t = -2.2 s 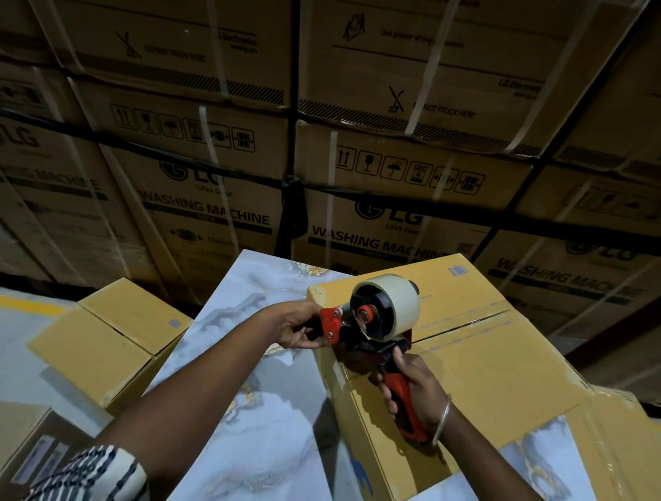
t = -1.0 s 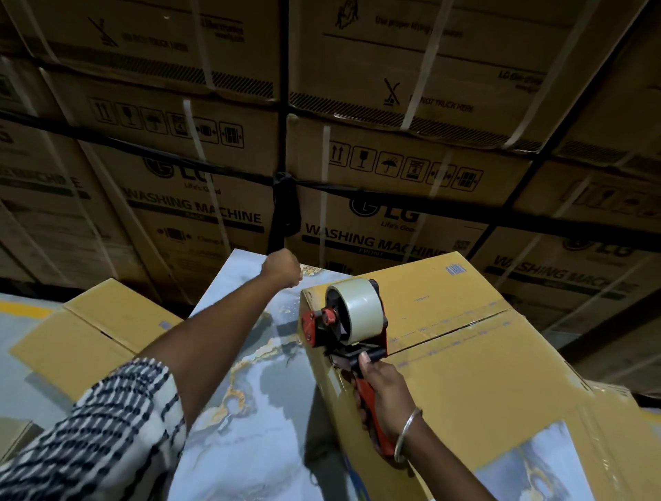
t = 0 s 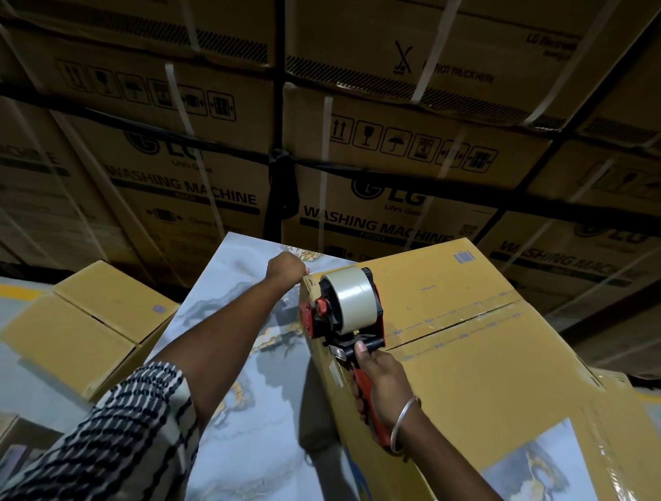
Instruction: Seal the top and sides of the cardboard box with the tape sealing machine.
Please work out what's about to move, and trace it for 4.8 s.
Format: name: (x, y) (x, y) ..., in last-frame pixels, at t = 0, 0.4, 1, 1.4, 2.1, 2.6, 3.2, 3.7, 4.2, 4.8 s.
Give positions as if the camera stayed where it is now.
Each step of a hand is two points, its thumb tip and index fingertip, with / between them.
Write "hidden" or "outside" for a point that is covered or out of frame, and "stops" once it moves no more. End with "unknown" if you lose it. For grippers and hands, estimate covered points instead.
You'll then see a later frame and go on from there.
red and black tape dispenser: (351, 331) (352, 327) (350, 329) (376, 383) (383, 376) (395, 348) (418, 413) (417, 408) (437, 422) (442, 454)
left hand: (300, 270)/(299, 279) (310, 259)/(300, 274) (310, 268)/(303, 289) (307, 266)/(316, 281) (329, 301)/(335, 283) (353, 316)/(363, 290) (355, 311)/(369, 290) (370, 354)/(381, 336) (376, 323)/(394, 311) (404, 388)/(418, 351)
right hand: (355, 340)/(354, 372) (356, 335)/(353, 369) (358, 336)/(364, 374) (386, 398)/(395, 438) (393, 395)/(403, 435) (403, 358)/(398, 391) (430, 429)/(452, 489) (429, 427)/(451, 475) (449, 442)/(452, 485) (451, 479)/outside

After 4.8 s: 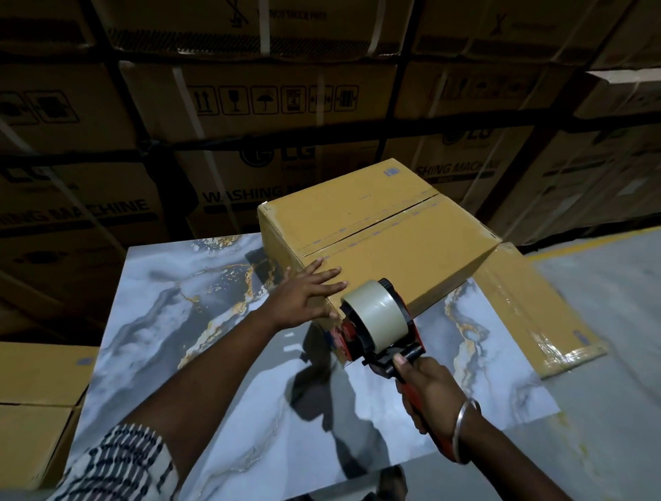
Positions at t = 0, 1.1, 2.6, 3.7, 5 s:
red and black tape dispenser: (382, 343) (397, 364) (435, 355) (455, 290) (383, 263)
yellow cardboard box: (374, 238) (381, 230) (393, 226) (385, 228) (359, 275)
left hand: (339, 309)/(344, 278) (348, 290)/(361, 267) (372, 320)/(374, 314) (380, 326)/(387, 284) (287, 312)/(263, 302)
right hand: (393, 357)/(412, 389) (410, 380)/(424, 416) (441, 372)/(456, 405) (473, 303)/(446, 338) (395, 271)/(382, 304)

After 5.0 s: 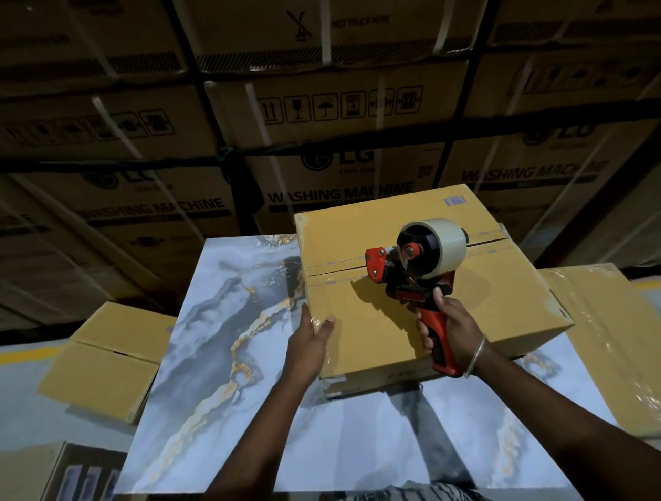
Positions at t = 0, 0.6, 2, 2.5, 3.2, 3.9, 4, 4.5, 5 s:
red and black tape dispenser: (421, 277) (366, 306) (492, 256) (506, 249) (511, 225) (501, 223) (502, 224) (499, 220) (539, 262)
yellow cardboard box: (408, 284) (390, 297) (365, 300) stops
left hand: (324, 314)/(304, 300) (276, 328)/(278, 325) (433, 256)/(438, 259) (444, 224)/(443, 227) (455, 187)/(445, 193) (443, 197)/(436, 200) (443, 197)/(432, 199) (449, 191)/(435, 201) (452, 200)/(456, 198)
right hand: (431, 288)/(418, 320) (373, 317)/(367, 351) (511, 264)/(493, 301) (518, 258)/(502, 293) (518, 235)/(503, 265) (509, 234)/(495, 262) (508, 234)/(495, 262) (507, 228)/(499, 259) (551, 275)/(551, 313)

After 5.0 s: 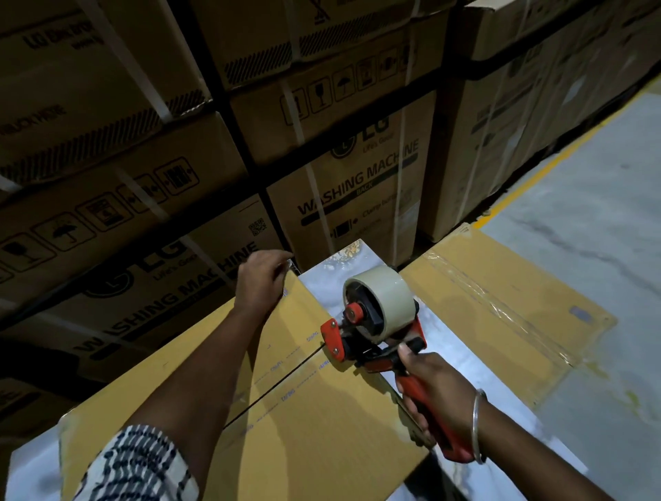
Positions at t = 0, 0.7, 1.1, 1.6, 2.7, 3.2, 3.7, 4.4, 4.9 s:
red and black tape dispenser: (380, 334) (344, 312) (397, 354) (390, 352) (382, 356) (407, 374) (388, 359) (418, 400) (408, 392)
yellow cardboard box: (253, 405) (231, 400) (229, 407) (217, 409) (196, 437) (188, 457) (176, 494) outside outside
left hand: (284, 265)/(289, 258) (273, 287)/(273, 272) (273, 289)/(280, 253) (322, 328)/(320, 324) (330, 342)/(335, 341) (318, 329)/(325, 332) (335, 343)/(337, 339) (366, 360)/(366, 358) (355, 360)/(356, 368)
right hand: (397, 344)/(415, 399) (359, 318)/(373, 361) (417, 364)/(448, 416) (408, 363)/(428, 416) (403, 364)/(404, 406) (425, 387)/(449, 442) (405, 369)/(398, 408) (440, 418)/(468, 456) (432, 411)/(439, 443)

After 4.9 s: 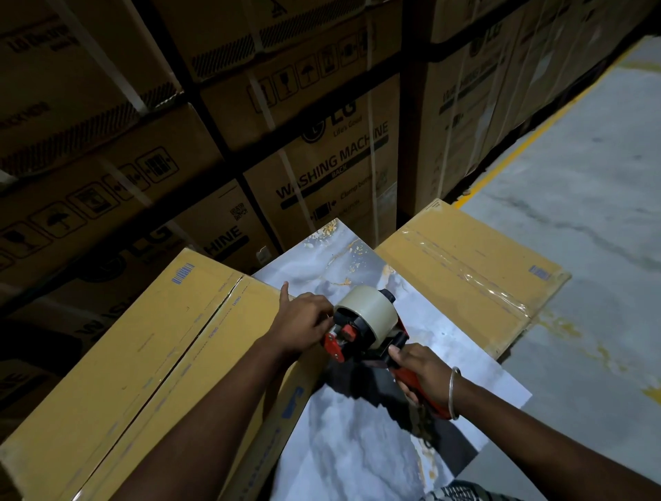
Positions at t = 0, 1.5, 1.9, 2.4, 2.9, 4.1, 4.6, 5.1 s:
red and black tape dispenser: (370, 336) (395, 323) (384, 321) (379, 332) (386, 336) stops
yellow cardboard box: (170, 384) (170, 384) (170, 384) (170, 384) (170, 384) (139, 423) (143, 425) (149, 404)
left hand: (326, 315)/(327, 322) (327, 310)/(321, 320) (332, 324)/(330, 317) (336, 381)/(344, 342) (346, 384)/(348, 348) (276, 394)/(288, 354) (266, 326)/(268, 308) (238, 312)/(243, 302)
right hand: (387, 346)/(398, 377) (406, 338)/(417, 354) (395, 333)/(411, 332) (399, 347)/(408, 346) (368, 360)/(374, 334) (253, 339)/(260, 313) (264, 364)/(271, 330) (267, 366)/(271, 320)

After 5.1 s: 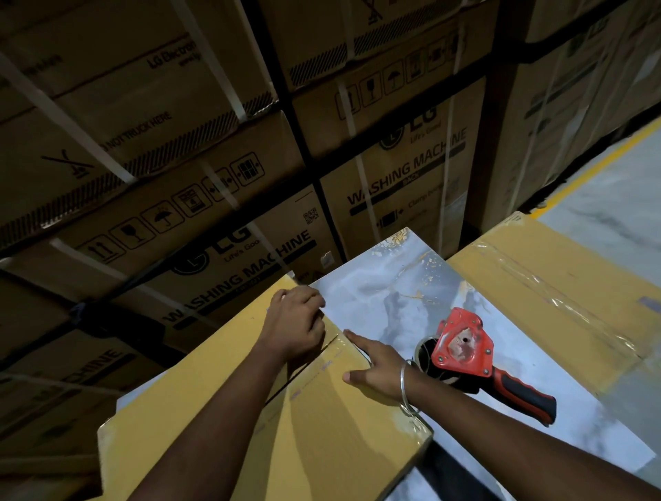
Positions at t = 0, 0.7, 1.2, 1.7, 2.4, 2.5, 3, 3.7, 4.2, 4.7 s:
yellow cardboard box: (263, 408) (269, 379) (272, 374) (273, 407) (278, 444) (279, 444) (243, 489) outside outside outside
left hand: (318, 318)/(320, 308) (279, 273)/(283, 274) (295, 272)/(293, 282) (306, 297)/(298, 303) (316, 316)/(310, 309) (323, 311)/(317, 310) (317, 375)/(318, 346) outside/(246, 470) (260, 494)/(245, 448) outside
right hand: (344, 376)/(346, 329) (306, 353)/(326, 306) (306, 352)/(325, 305) (311, 371)/(328, 320) (319, 361)/(333, 333) (323, 351)/(334, 335) (325, 346)/(333, 356) (323, 379)/(335, 341) (319, 367)/(327, 330) (309, 403)/(309, 365)

